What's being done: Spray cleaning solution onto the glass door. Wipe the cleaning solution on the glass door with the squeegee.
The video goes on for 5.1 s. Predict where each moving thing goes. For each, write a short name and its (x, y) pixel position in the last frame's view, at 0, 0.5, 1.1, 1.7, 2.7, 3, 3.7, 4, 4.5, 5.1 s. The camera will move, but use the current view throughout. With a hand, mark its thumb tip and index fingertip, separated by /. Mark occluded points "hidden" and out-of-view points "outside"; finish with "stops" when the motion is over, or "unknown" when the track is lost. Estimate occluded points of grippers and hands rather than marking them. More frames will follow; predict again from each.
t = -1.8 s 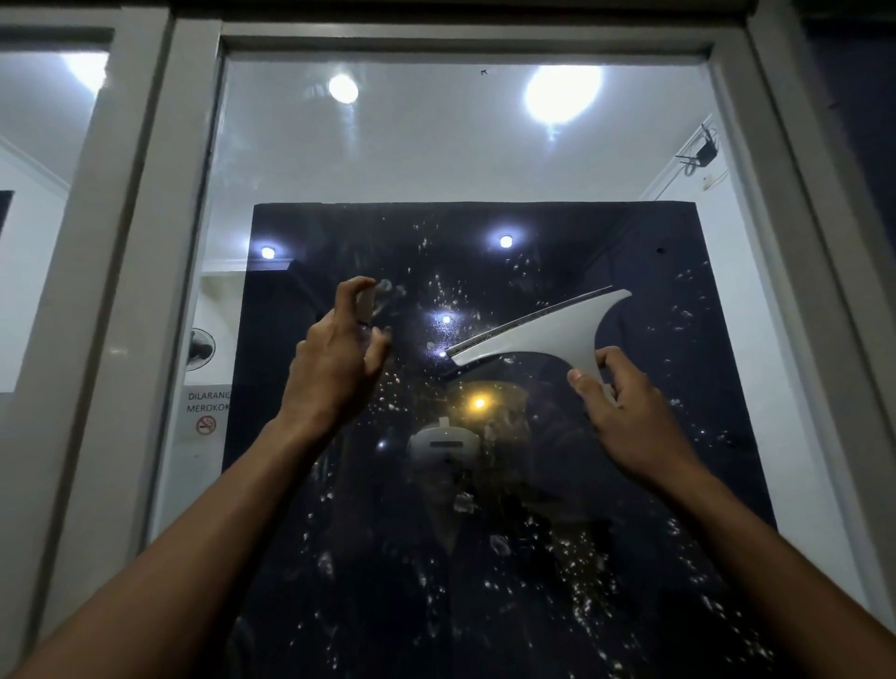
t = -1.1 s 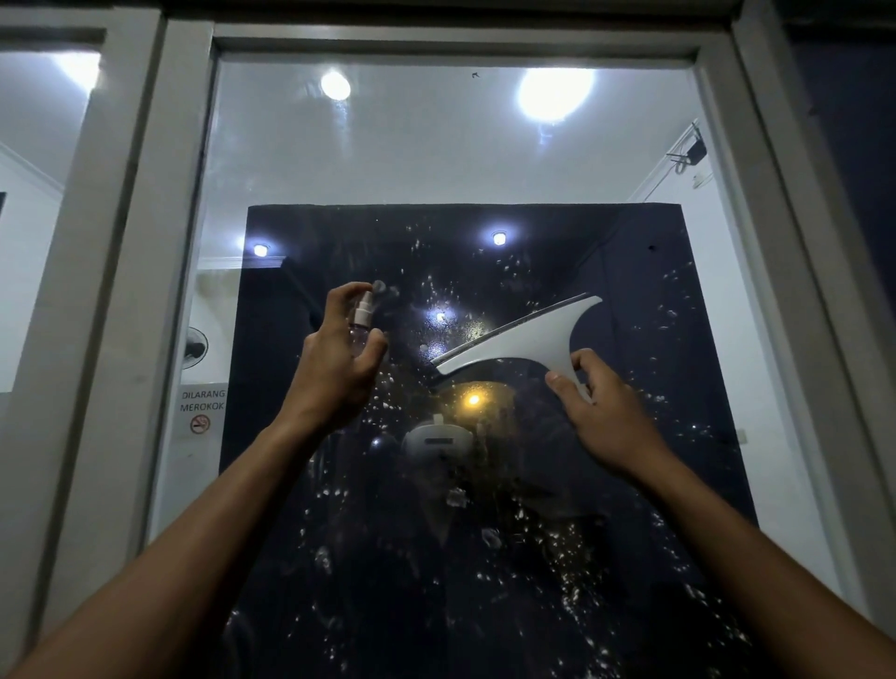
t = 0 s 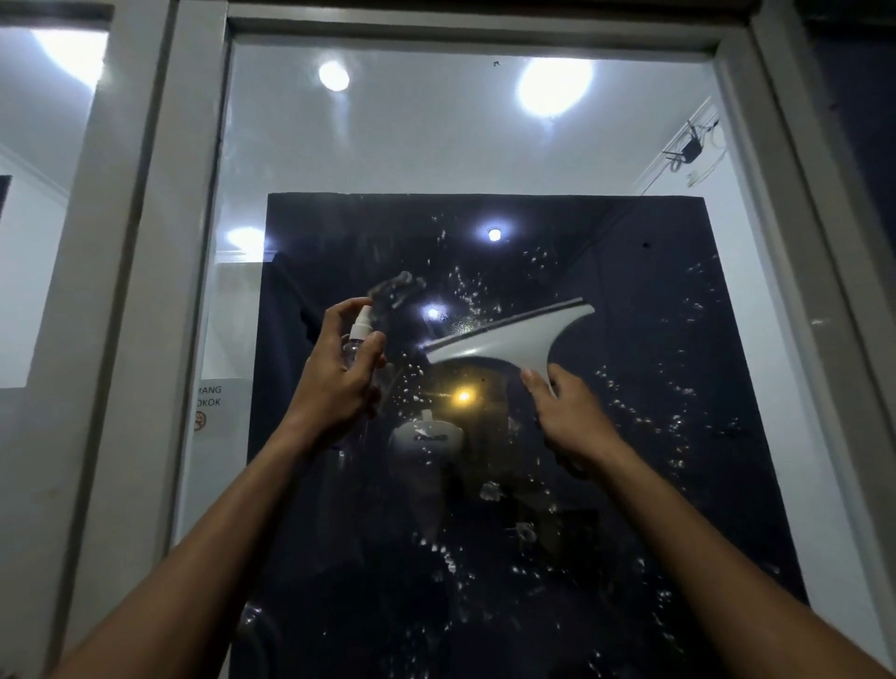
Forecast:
small clear spray bottle with white nozzle: (356, 356) (338, 352) (365, 374) (362, 354) (395, 369) (389, 350) (395, 362) (400, 371) (408, 374) (397, 389)
white squeegee: (524, 344) (518, 309) (538, 412) (500, 346) (598, 318) (542, 299) (510, 339) (542, 361) (589, 307) (559, 388)
left hand: (378, 335)/(370, 303) (365, 334)/(357, 298) (393, 353)/(381, 316) (389, 338)/(377, 299) (420, 352)/(413, 314) (413, 330)/(404, 295) (421, 346)/(412, 310) (426, 354)/(415, 316) (435, 355)/(423, 313) (424, 370)/(413, 330)
right hand: (524, 365)/(524, 382) (515, 324)/(523, 341) (532, 435)/(540, 470) (527, 344)/(534, 363) (618, 331)/(622, 372) (546, 317)/(534, 344) (530, 346)/(542, 387) (567, 359)/(590, 385) (610, 311)/(639, 356) (576, 412)/(585, 460)

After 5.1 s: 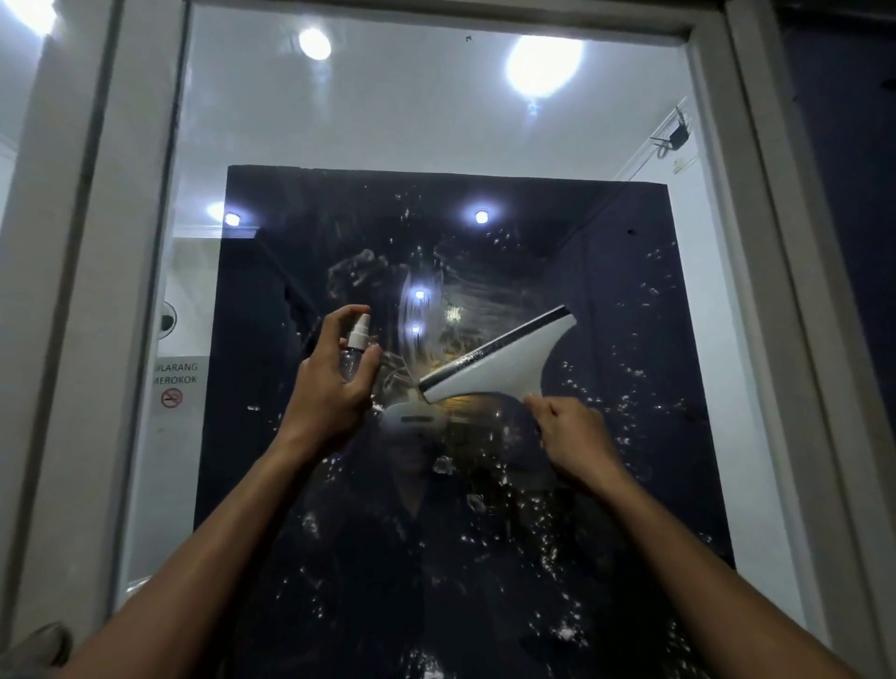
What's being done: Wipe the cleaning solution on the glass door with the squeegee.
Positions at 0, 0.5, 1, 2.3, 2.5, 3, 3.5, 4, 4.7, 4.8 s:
small clear spray bottle with white nozzle: (351, 364) (359, 353) (371, 365) (301, 301) (277, 298) (239, 293) (252, 304) (274, 332) (292, 336) (301, 336)
white squeegee: (514, 367) (451, 332) (591, 341) (497, 336) (470, 330) (442, 301) (406, 242) (431, 347) (436, 353) (473, 358)
left hand: (379, 346)/(368, 307) (385, 339)/(375, 300) (395, 349)/(387, 311) (319, 282)/(302, 246) (292, 278)/(276, 246) (257, 273)/(239, 242) (274, 287)/(256, 242) (298, 315)/(281, 271) (316, 320)/(300, 276) (326, 320)/(311, 275)
right hand: (529, 391)/(536, 435) (470, 332)/(486, 360) (614, 337)/(643, 356) (523, 340)/(554, 385) (494, 335)/(527, 381) (461, 312)/(481, 359) (412, 250)/(398, 287) (441, 367)/(431, 416) (459, 349)/(485, 383) (491, 354)/(518, 379)

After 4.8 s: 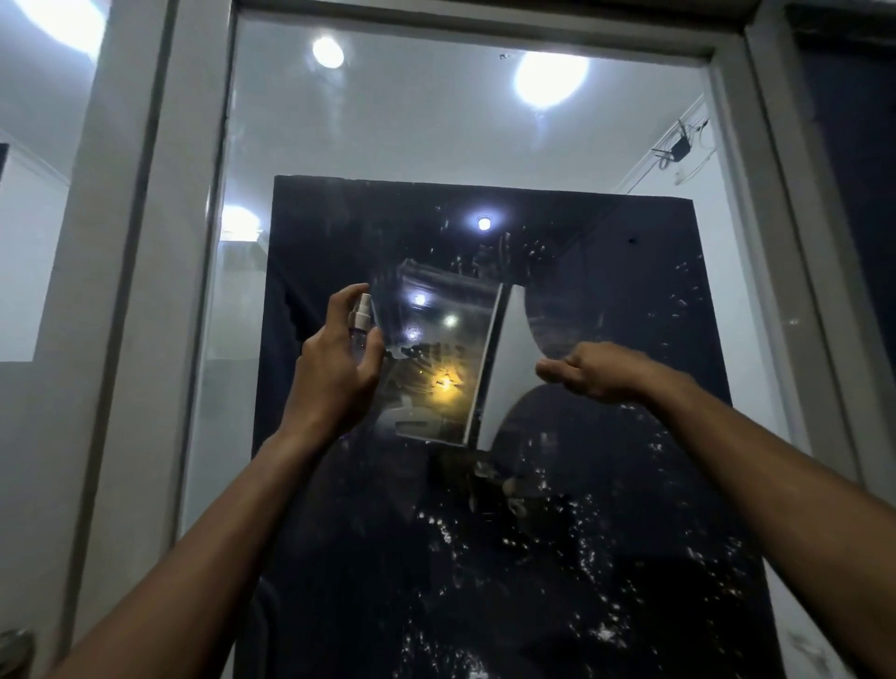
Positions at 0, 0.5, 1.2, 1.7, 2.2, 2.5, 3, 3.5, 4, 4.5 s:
small clear spray bottle with white nozzle: (357, 344) (386, 342) (374, 336) (360, 358) (354, 373) (358, 366) (393, 389) (387, 369) (320, 334) (324, 385)
white squeegee: (512, 367) (590, 365) (501, 327) (475, 336) (493, 390) (435, 379) (609, 411) (501, 297) (441, 271) (442, 422)
left hand: (381, 329)/(367, 286) (410, 327)/(402, 278) (394, 320)/(384, 280) (381, 341)/(368, 302) (375, 357)/(366, 318) (379, 350)/(369, 311) (411, 374)/(401, 337) (409, 353)/(398, 313) (342, 320)/(327, 279) (345, 370)/(337, 332)
right hand: (533, 363)/(554, 387) (609, 356)/(624, 399) (519, 324)/(531, 369) (479, 361)/(462, 396) (508, 405)/(513, 454) (461, 374)/(475, 393) (636, 407)/(646, 431) (511, 315)/(502, 339) (438, 283)/(432, 312) (445, 448)/(437, 486)

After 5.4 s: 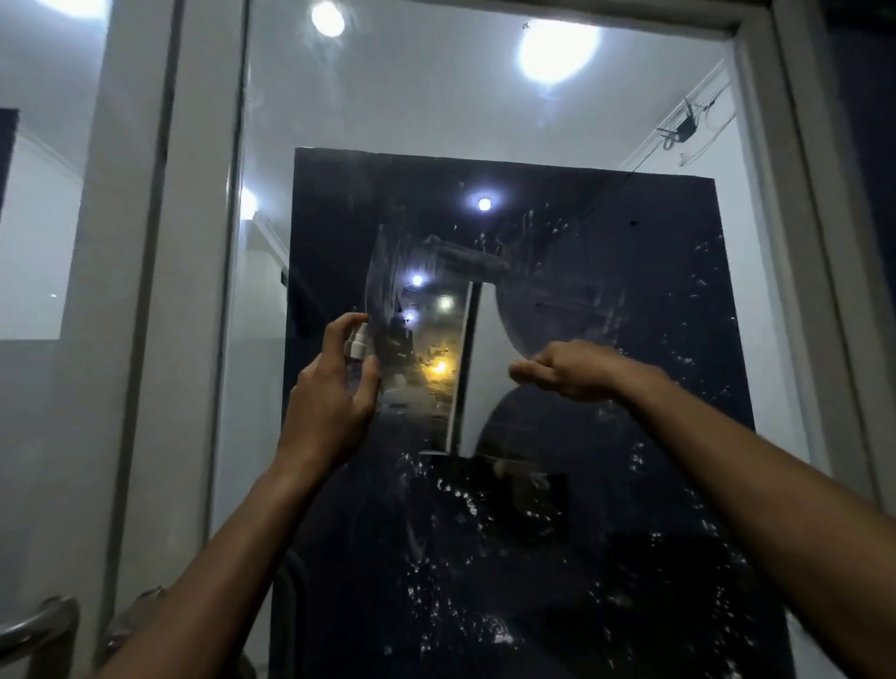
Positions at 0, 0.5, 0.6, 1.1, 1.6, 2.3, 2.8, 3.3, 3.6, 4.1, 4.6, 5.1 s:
small clear spray bottle with white nozzle: (353, 372) (387, 373) (398, 370) (385, 351) (368, 383) (390, 381) (413, 394) (401, 376) (403, 394) (404, 391) (411, 402) (439, 394)
white squeegee: (486, 368) (624, 372) (622, 370) (527, 277) (509, 407) (486, 390) (598, 416) (544, 316) (544, 397) (506, 381) (582, 410) (632, 407)
left hand: (375, 357)/(367, 318) (407, 360)/(397, 319) (420, 353)/(410, 314) (407, 335)/(397, 294) (392, 367)/(380, 327) (410, 365)/(399, 326) (436, 378)/(424, 339) (422, 361)/(414, 321) (425, 379)/(416, 340) (425, 373)/(415, 334) (431, 387)/(421, 350) (461, 378)/(450, 339)
right hand: (509, 364)/(521, 382) (647, 367)/(656, 392) (642, 359)/(652, 390) (531, 290)/(521, 319) (516, 432)/(504, 473) (508, 386)/(521, 413) (623, 413)/(633, 448) (553, 325)/(535, 362) (554, 417)/(536, 458) (521, 382)/(549, 432) (603, 405)/(612, 433) (650, 401)/(666, 448)

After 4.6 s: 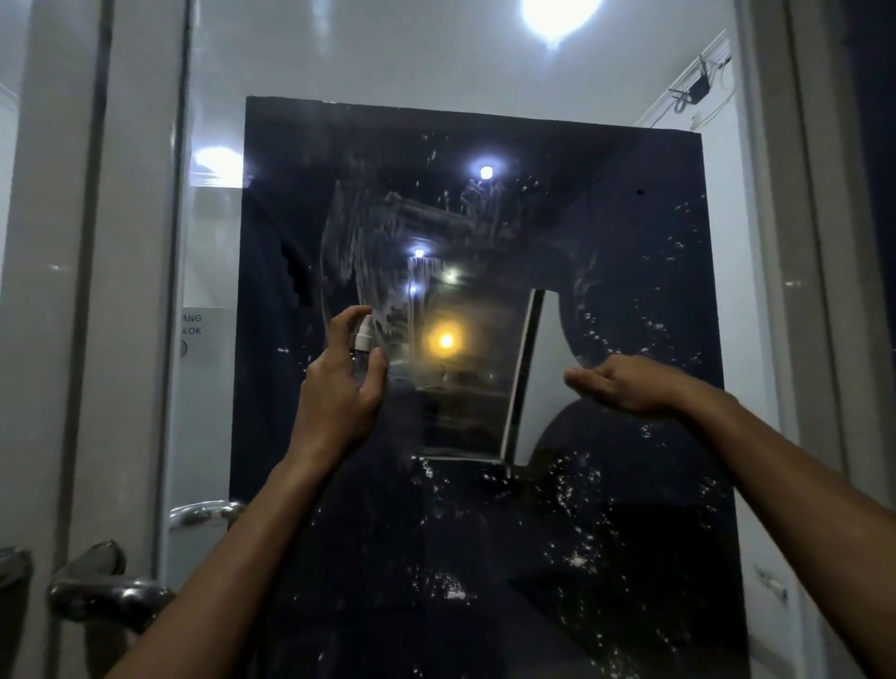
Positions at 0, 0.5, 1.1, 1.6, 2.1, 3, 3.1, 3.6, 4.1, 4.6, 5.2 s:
small clear spray bottle with white nozzle: (360, 364) (385, 356) (297, 240) (285, 202) (289, 217) (311, 195) (329, 198) (309, 217) (276, 226) (286, 271) (272, 268)
white squeegee: (545, 377) (589, 372) (486, 334) (442, 310) (378, 284) (530, 245) (543, 252) (506, 178) (418, 195) (432, 322) (348, 281)
left hand: (381, 349)/(371, 311) (408, 340)/(398, 299) (315, 224)/(298, 180) (297, 186)/(282, 149) (307, 201)/(295, 158) (329, 179)/(315, 133) (347, 180)/(338, 142) (326, 196)/(305, 144) (298, 206)/(276, 156) (308, 255)/(287, 209) (295, 251)/(275, 202)
right hand: (563, 371)/(576, 400) (607, 366)/(621, 414) (508, 331)/(546, 375) (463, 303)/(502, 350) (399, 272)/(440, 318) (553, 242)/(559, 300) (565, 249)/(568, 305) (510, 183)/(488, 223) (421, 211)/(400, 237) (442, 339)/(422, 387) (361, 267)/(382, 305)

